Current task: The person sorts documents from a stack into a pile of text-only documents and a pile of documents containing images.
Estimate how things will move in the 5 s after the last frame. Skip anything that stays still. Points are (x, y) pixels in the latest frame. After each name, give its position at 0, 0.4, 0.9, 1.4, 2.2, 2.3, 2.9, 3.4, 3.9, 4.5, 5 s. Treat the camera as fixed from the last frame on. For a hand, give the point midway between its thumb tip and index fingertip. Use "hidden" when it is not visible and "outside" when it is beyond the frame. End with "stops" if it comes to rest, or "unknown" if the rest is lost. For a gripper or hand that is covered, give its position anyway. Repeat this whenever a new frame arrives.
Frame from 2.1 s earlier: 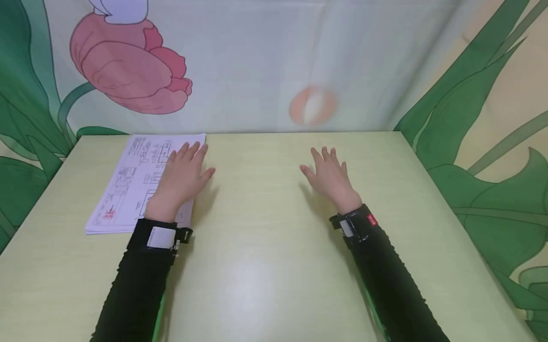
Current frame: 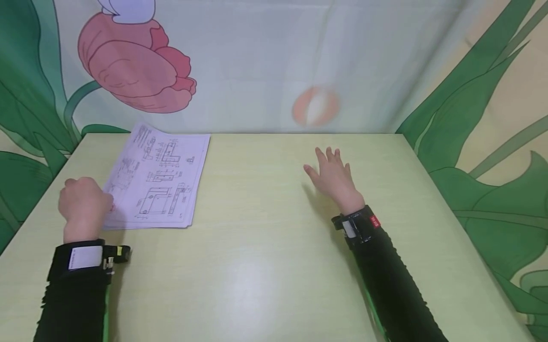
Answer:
technical drawing sheet with red stamp: (158, 175) (156, 173) (153, 178) (184, 153) (271, 160) (278, 162) (318, 180) (336, 190) stops
left hand: (103, 200) (107, 198) (99, 187) (136, 173) (220, 176) (230, 174) (283, 205) (300, 217) (305, 218) (309, 225) (310, 226)

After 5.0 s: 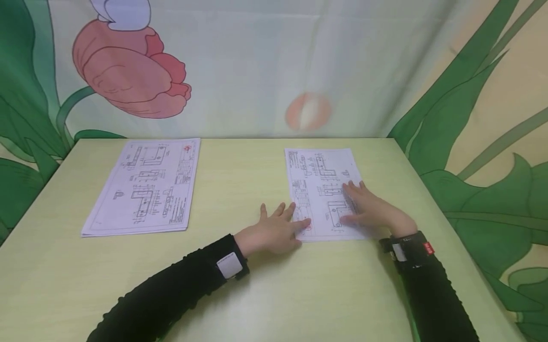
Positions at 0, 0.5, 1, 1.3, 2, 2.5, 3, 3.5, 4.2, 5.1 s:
technical drawing sheet with red stamp: (146, 184) (146, 184) (146, 184) (146, 184) (146, 184) (150, 184) (150, 180) (151, 176) (207, 152) (244, 168)
left hand: (305, 229) (303, 227) (193, 184) (135, 198) unknown
right hand: (338, 200) (329, 208) (330, 208) unknown

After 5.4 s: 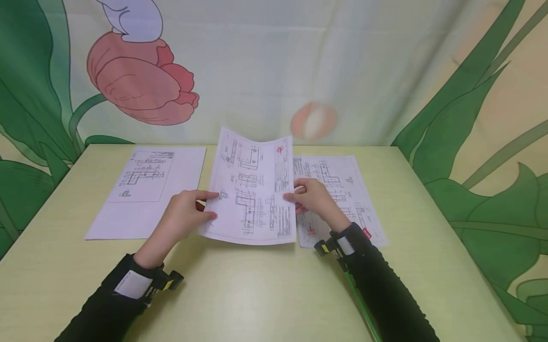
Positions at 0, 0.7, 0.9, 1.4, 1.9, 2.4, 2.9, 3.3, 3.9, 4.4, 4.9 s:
technical drawing sheet with red stamp: (251, 189) (252, 201) stops
left hand: (217, 205) (222, 215) (222, 217) (224, 224) (233, 225) (233, 225) (194, 198) (124, 218) (115, 221) (110, 216) (116, 210)
right hand: (286, 193) (288, 202) (288, 203) (289, 205) (278, 206) (268, 225) unknown

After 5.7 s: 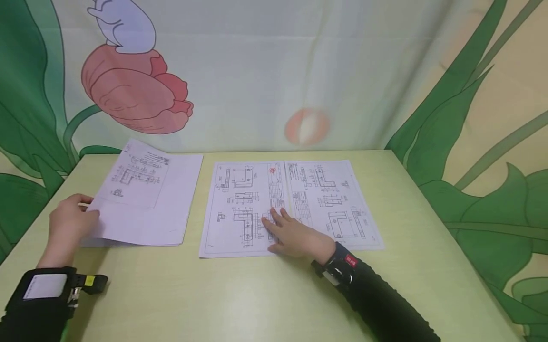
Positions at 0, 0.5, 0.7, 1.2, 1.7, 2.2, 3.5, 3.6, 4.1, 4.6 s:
white document with small drawing: (145, 195) (141, 183) (142, 178) (172, 174) (231, 183) (250, 201) (295, 199) (298, 197) (323, 199) (333, 204)
left hand: (98, 206) (95, 204) (100, 202) (131, 197) (181, 197) (206, 212) (253, 192) (255, 187) (286, 192) (299, 199)

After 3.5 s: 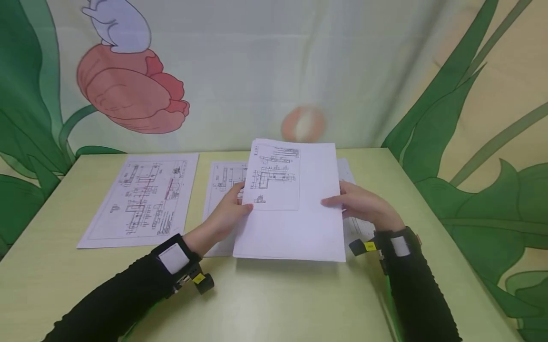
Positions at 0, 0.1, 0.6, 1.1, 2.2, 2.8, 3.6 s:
white document with small drawing: (292, 199) (294, 196) (319, 199) (330, 203) (329, 202) stops
left hand: (250, 191) (252, 187) (282, 192) (296, 198) (296, 209) (297, 210) (229, 191)
right hand: (316, 192) (324, 193) (350, 200) (357, 203) (359, 205) (338, 206) (327, 217)

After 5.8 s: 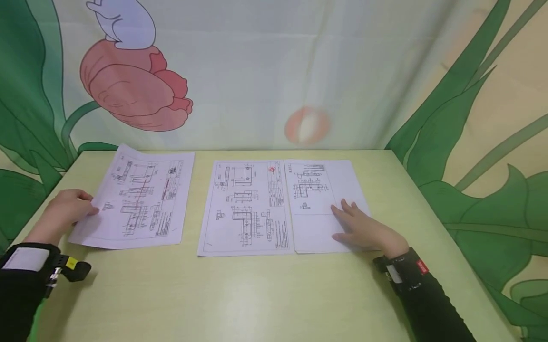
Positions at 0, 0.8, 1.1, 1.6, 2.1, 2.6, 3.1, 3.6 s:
technical drawing sheet with red lines: (153, 194) (190, 183) (204, 178) (235, 185) (242, 187) (243, 201) stops
right hand: (330, 218) (331, 219) (328, 218) (296, 192) (283, 191) (283, 200) (285, 206) (285, 210)

